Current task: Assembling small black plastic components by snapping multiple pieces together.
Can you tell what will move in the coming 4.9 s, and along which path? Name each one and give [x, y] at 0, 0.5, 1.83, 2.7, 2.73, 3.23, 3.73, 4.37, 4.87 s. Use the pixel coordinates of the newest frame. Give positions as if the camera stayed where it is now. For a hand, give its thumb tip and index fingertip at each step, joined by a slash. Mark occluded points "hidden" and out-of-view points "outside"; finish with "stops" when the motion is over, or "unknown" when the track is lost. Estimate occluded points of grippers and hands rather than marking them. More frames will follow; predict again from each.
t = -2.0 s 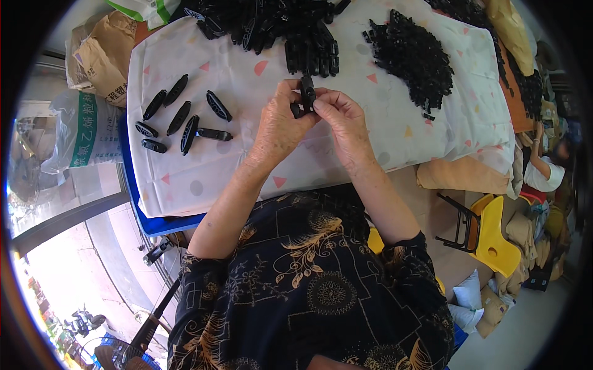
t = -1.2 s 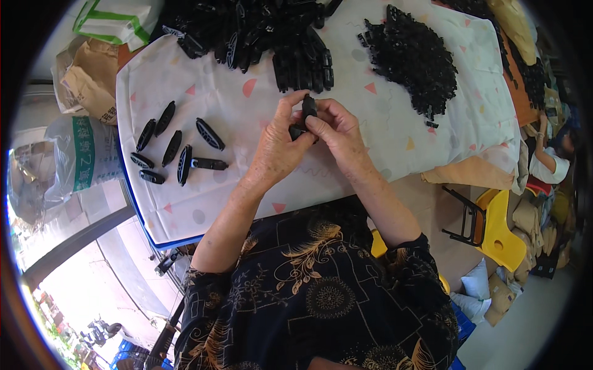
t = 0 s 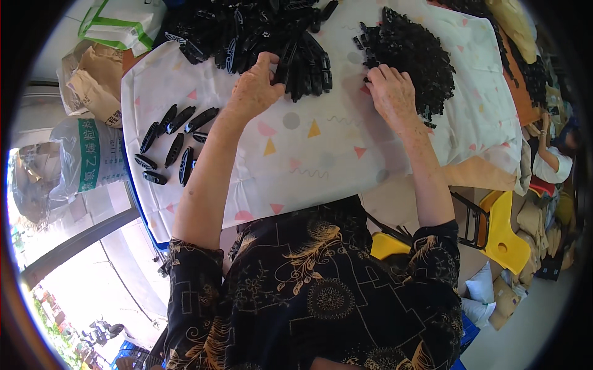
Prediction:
black oblong plastic housing: [280, 70] [271, 96] [290, 114] [299, 129] [297, 128] [290, 126] [297, 140] [299, 157] [309, 183]
small black plastic clip: hidden [348, 87] [329, 111] [331, 102] [329, 103] [305, 127] hidden hidden hidden
small black plastic clip: hidden hidden [317, 118] [318, 135] stops
left hand: [280, 86]/[275, 64] [266, 107]/[267, 87] [292, 133]/[296, 102] [305, 149]/[311, 123] [304, 147]/[308, 120] [297, 145]/[293, 106] [302, 155]/[300, 118] [309, 172]/[303, 132] [320, 191]/[313, 156]
right hand: [373, 84]/[375, 80] [354, 92]/[356, 88] [335, 115]/[335, 114] [331, 115]/[330, 104] [333, 114]/[331, 104] [313, 130]/[311, 126] [306, 146]/[304, 142] [309, 164]/[306, 154] [310, 192]/[305, 175]

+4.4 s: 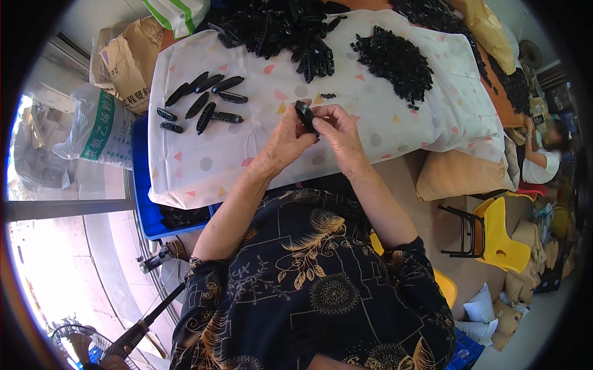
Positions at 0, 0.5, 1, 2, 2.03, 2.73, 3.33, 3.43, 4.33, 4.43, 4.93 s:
black oblong plastic housing: [307, 118] [315, 138] [307, 129] [209, 80] stops
black oblong plastic housing: hidden hidden hidden [300, 63] [298, 64] [328, 103] [326, 136] [326, 130] [327, 103] [329, 99] [306, 91]
small black plastic clip: [328, 96] [328, 96] [328, 96] [340, 81] [341, 80] [342, 95] [331, 122] hidden hidden hidden hidden
left hand: [314, 133]/[311, 102] [324, 152]/[319, 115] [310, 145]/[314, 110] [309, 83]/[299, 74] [307, 83]/[297, 75] [321, 97]/[322, 99] [328, 127]/[329, 128] [326, 125]/[327, 126] [329, 122]/[329, 89] [329, 117]/[329, 86] [304, 68]/[298, 63]
right hand: [316, 121]/[313, 115] [315, 146]/[312, 133] [306, 138]/[306, 128] [339, 95]/[340, 93] [341, 94]/[342, 93] [347, 102]/[348, 99] [338, 134]/[338, 127] [334, 132]/[333, 120] [326, 107]/[323, 94] [327, 104]/[324, 91] [356, 52]/[361, 51]

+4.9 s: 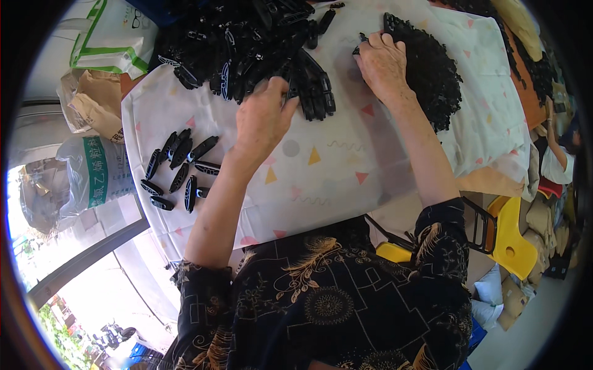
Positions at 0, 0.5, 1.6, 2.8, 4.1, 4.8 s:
black oblong plastic housing: [203, 148] [203, 148] [203, 148] [203, 148] [203, 148] [162, 129]
black oblong plastic housing: [296, 135] [270, 123] [286, 197] [294, 216] [292, 164] hidden
black oblong plastic housing: [290, 88] [287, 110] [304, 159] [324, 193] [313, 145] hidden
black oblong plastic housing: [162, 203] [162, 203] [162, 203] [162, 203] [162, 203] [143, 201]
small black plastic clip: hidden [350, 70] [343, 140] [324, 182] hidden hidden
left hand: [291, 99]/[281, 92] [286, 126]/[276, 108] [305, 173]/[296, 162] [313, 182]/[329, 177] [307, 160]/[304, 127] [168, 139]/[161, 130]
right hand: [361, 55]/[367, 53] [361, 79]/[357, 75] [357, 143]/[356, 144] [337, 179]/[328, 179] [319, 148]/[315, 132] [367, 82]/[362, 76]

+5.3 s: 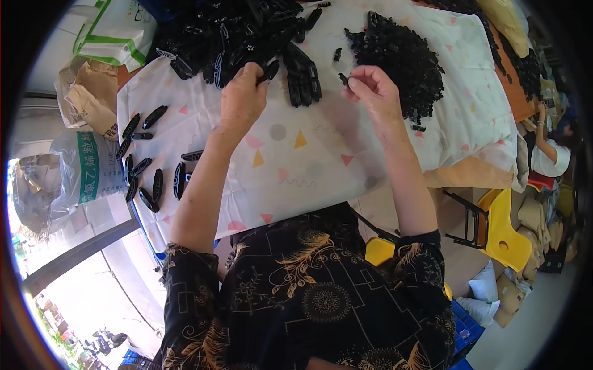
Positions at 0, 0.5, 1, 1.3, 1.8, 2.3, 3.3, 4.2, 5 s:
black oblong plastic housing: [268, 72] [298, 133] [302, 170] [305, 190] [308, 198] [311, 187] [300, 195] [298, 165] [279, 111]
small black plastic clip: [344, 80] [315, 130] [322, 169] [311, 201] hidden hidden hidden hidden hidden
left hand: [263, 84]/[260, 74] [288, 132]/[296, 118] [293, 168]/[303, 148] [300, 177]/[309, 162] [306, 186]/[313, 171] [305, 186]/[310, 167] [303, 194]/[290, 154] [311, 180]/[300, 142] [275, 68]/[292, 61]
right hand: [351, 82]/[352, 74] [325, 131]/[323, 124] [329, 168]/[327, 159] [324, 194]/[320, 189] [325, 197]/[321, 194] [320, 181]/[318, 148] [313, 186]/[315, 186] [298, 174]/[291, 153] [353, 59]/[342, 52]

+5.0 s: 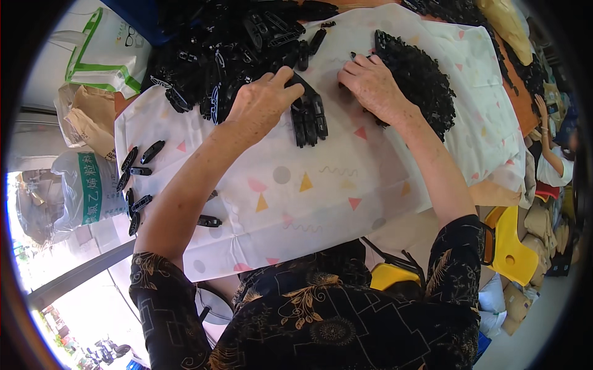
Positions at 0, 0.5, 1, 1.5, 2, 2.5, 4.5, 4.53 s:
black oblong plastic housing: [282, 153] [268, 119] [287, 189] [293, 183] [301, 183] hidden [198, 195] [198, 195]
black oblong plastic housing: [295, 88] [277, 107] [292, 162] [298, 167] [313, 165] [196, 161] [190, 177] [190, 177]
black oblong plastic housing: [298, 128] [298, 128] [298, 128] [298, 128] [298, 128] [298, 128] [315, 186] [315, 186]
small black plastic clip: [341, 84] [334, 110] [313, 162] hidden hidden hidden hidden hidden
left hand: [274, 100]/[293, 92] [290, 116]/[282, 106] [313, 179]/[295, 145] [315, 180]/[291, 141] [319, 181]/[309, 139] [204, 168]/[203, 138] [316, 183]/[318, 156] [316, 185]/[318, 156]
right hand: [358, 85]/[346, 78] [337, 118]/[339, 111] [320, 165]/[321, 162] [311, 171]/[311, 166] [313, 174]/[308, 156] [393, 131]/[389, 119] [359, 151]/[358, 131] [356, 155]/[356, 137]

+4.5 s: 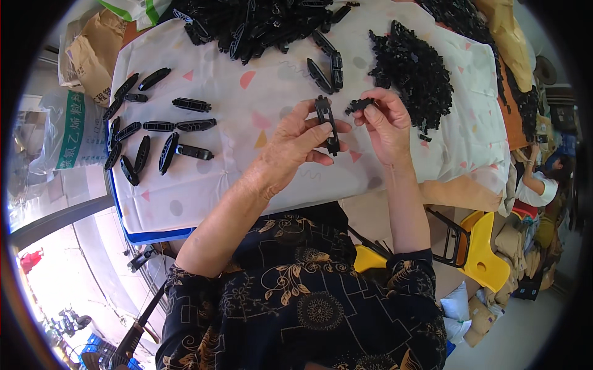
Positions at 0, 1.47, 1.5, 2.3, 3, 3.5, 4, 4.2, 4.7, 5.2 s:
black oblong plastic housing: [327, 125] [323, 175] [323, 177] [316, 148] [323, 130] [313, 129] [303, 128] [307, 133] [314, 128] [309, 126]
black oblong plastic housing: [319, 76] [319, 76] [319, 76] [319, 76] [319, 76] [317, 85] [329, 104] [329, 110] [332, 115] [328, 111]
small black plastic clip: [365, 104] [321, 160] [321, 161] hidden hidden hidden hidden hidden hidden hidden
left hand: [328, 124]/[329, 104] [319, 170]/[338, 145] [319, 169]/[337, 146] [319, 164]/[314, 120] [315, 155]/[325, 120] [299, 78]/[312, 75] [330, 114]/[326, 108] [333, 126]/[326, 111] [325, 137]/[322, 111] [326, 135]/[319, 108]
right hand: [366, 109]/[368, 92] [331, 157]/[326, 155] [330, 159]/[325, 157] [334, 151]/[326, 129] [316, 141]/[307, 127] [353, 115]/[351, 108] [362, 114]/[360, 104] [355, 118]/[354, 112] [349, 131]/[346, 129] [337, 118]/[337, 100]

